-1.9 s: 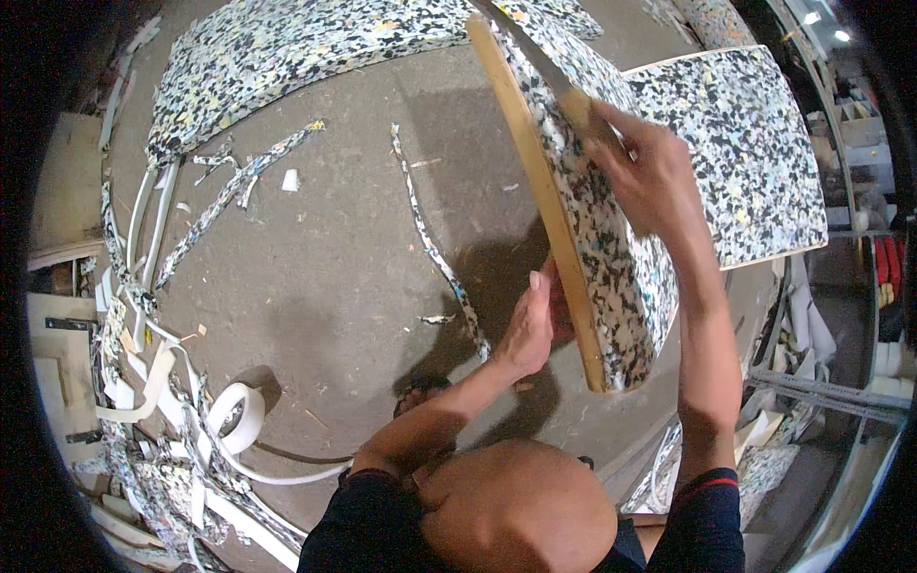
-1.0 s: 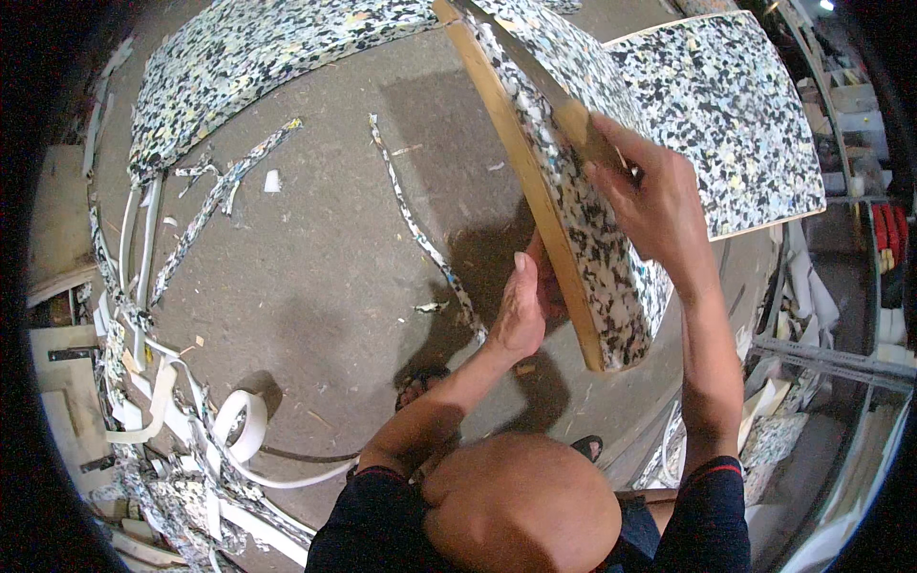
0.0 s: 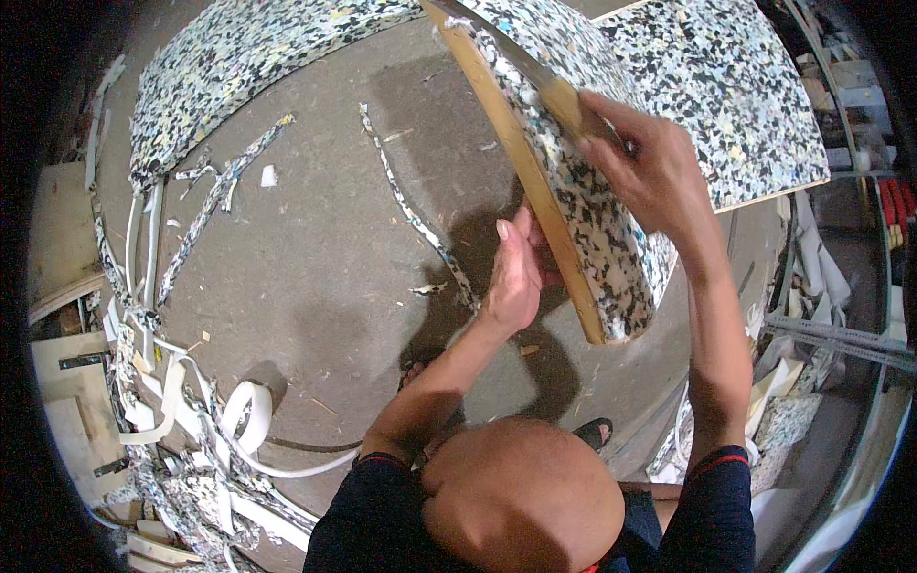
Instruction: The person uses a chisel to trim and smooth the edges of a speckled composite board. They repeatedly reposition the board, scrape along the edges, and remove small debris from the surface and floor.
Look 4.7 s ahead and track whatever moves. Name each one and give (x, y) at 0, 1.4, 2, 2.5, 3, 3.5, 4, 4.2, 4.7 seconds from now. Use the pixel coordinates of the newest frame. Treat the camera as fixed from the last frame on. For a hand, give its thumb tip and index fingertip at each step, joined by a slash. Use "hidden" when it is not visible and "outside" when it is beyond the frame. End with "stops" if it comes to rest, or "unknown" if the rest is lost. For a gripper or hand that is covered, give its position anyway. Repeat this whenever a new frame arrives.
foam-covered wooden chair seat: (609, 122) (624, 141) (625, 152) (629, 162) (631, 163) (627, 173) (626, 188) (624, 185) (625, 195)
long knife with wooden handle: (537, 77) (574, 149) (577, 173) (595, 204) (604, 223) (615, 263) (626, 285) (615, 274) (613, 283)
left hand: (496, 218)/(547, 186) (477, 216)/(545, 183) (463, 219)/(531, 183) (463, 216)/(539, 182) (467, 218)/(541, 183) (447, 221)/(538, 188) (432, 216)/(551, 202) (433, 214)/(546, 203) (434, 211)/(536, 214)
right hand: (593, 148)/(593, 103) (639, 233)/(637, 179) (641, 263)/(638, 212) (656, 301)/(658, 248) (661, 321)/(663, 270) (671, 353)/(675, 304) (684, 377)/(688, 330) (680, 368)/(683, 321) (680, 382)/(685, 338)

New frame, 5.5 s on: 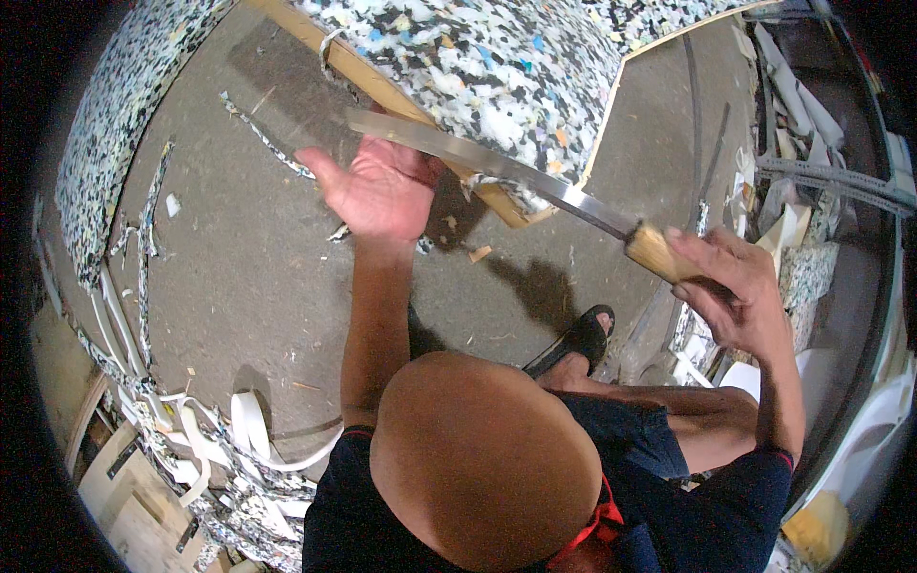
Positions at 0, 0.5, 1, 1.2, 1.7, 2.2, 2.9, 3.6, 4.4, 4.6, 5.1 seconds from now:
foam-covered wooden chair seat: (499, 54) (503, 59) (501, 59) (506, 56) (504, 15) outside outside outside outside outside hidden
long knife with wooden handle: (552, 189) (541, 185) (548, 187) (578, 217) (688, 54) outside outside outside outside outside hidden
long speckled foam strip: (294, 165) (294, 165) (294, 165) (294, 165) (294, 165) (294, 165) (294, 165) (294, 165) (158, 164) (264, 164) (280, 157)
short thin speckled foam strip: (327, 54) (324, 50) (327, 51) (332, 58) (339, 68) (379, 66) (428, 13) (410, 121) (356, 97) (367, 86) (354, 71)
left hand: (292, 162)/(382, 87) (295, 152)/(381, 86) (295, 151)/(384, 95) (291, 152)/(388, 94) (312, 159)/(394, 88) (590, 206)/(539, 102) (638, 175)/(631, 157) (395, 124)/(394, 110) (150, 187)/(143, 177) (348, 97)/(344, 79) (336, 87)/(336, 80)
right hand: (676, 289)/(663, 230) (674, 292)/(661, 236) (678, 297)/(670, 245) (683, 312)/(680, 266) (703, 187)/(715, 165) (630, 86)/(631, 75) (669, 73)/(666, 67) (686, 60)/(682, 48) (725, 46)/(699, 38) (728, 51)/(715, 35) unknown

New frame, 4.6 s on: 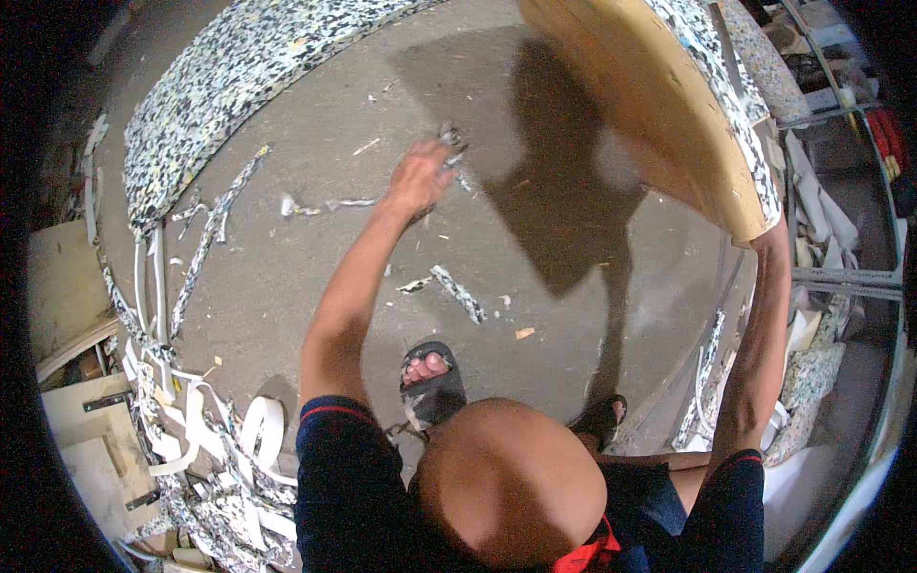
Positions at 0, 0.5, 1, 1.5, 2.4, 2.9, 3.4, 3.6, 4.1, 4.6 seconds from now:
foam-covered wooden chair seat: (673, 93) hidden hidden hidden hidden (644, 51) (630, 53) (640, 56) (629, 77) (585, 81)
long knife with wooden handle: (731, 72) hidden hidden hidden hidden (724, 100) (721, 104) (720, 114) (709, 111) (665, 125)
long speckled foam strip: (351, 203) (365, 202) (394, 239) (399, 239) (408, 264) (438, 236) (440, 233) (430, 228) (202, 222) (210, 184)
short thin speckled foam strip: (458, 165) (448, 147) hidden hidden hidden hidden hidden hidden hidden hidden
short thick speckled foam strip: (458, 294) (458, 294) (475, 307) (475, 304) (522, 266) (472, 171) (455, 157) (447, 154) hidden hidden
left hand: (438, 169)/(437, 151) (427, 156)/(428, 149) (470, 301)/(468, 281) (456, 304)/(457, 298) (486, 267)/(492, 257) (454, 172)/(459, 160) (441, 171)/(441, 159) (427, 166)/(428, 162) (160, 235)/(135, 227) outside

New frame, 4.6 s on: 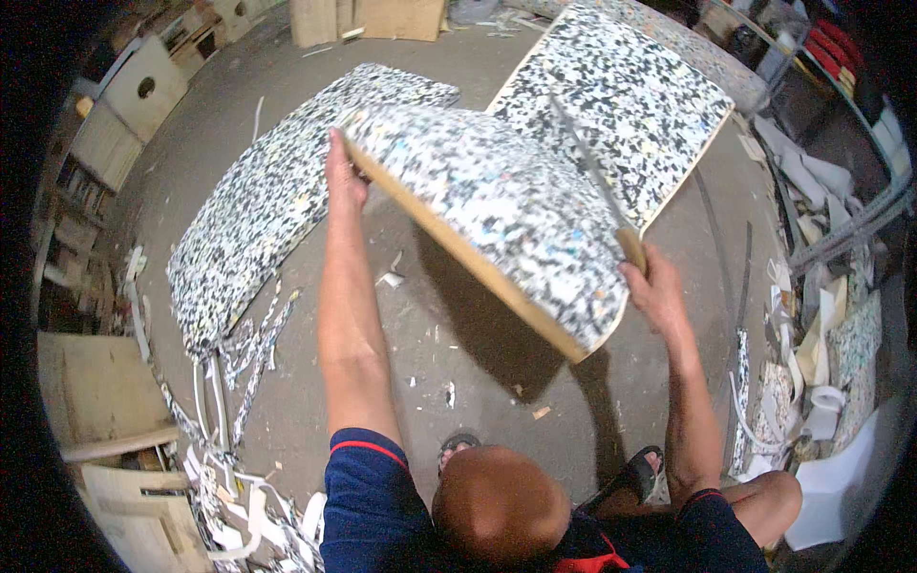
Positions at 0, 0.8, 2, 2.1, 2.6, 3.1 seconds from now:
foam-covered wooden chair seat: (523, 186) (530, 232) (527, 146) (542, 139) (690, 105) (754, 186)
long knife with wooden handle: (605, 193) (712, 215) (805, 249) (794, 264) (690, 360) (776, 351)
left hand: (330, 129)/(343, 136) (339, 285)/(364, 267) (617, 212)/(595, 94) (625, 216)/(625, 93) (752, 150)/(803, 83) (846, 135)/(857, 106)
right hand: (624, 264)/(632, 251) (713, 254)/(709, 247) (795, 273)/(792, 280) (781, 289)/(777, 296) (695, 384)/(708, 386) (760, 213)/(814, 192)

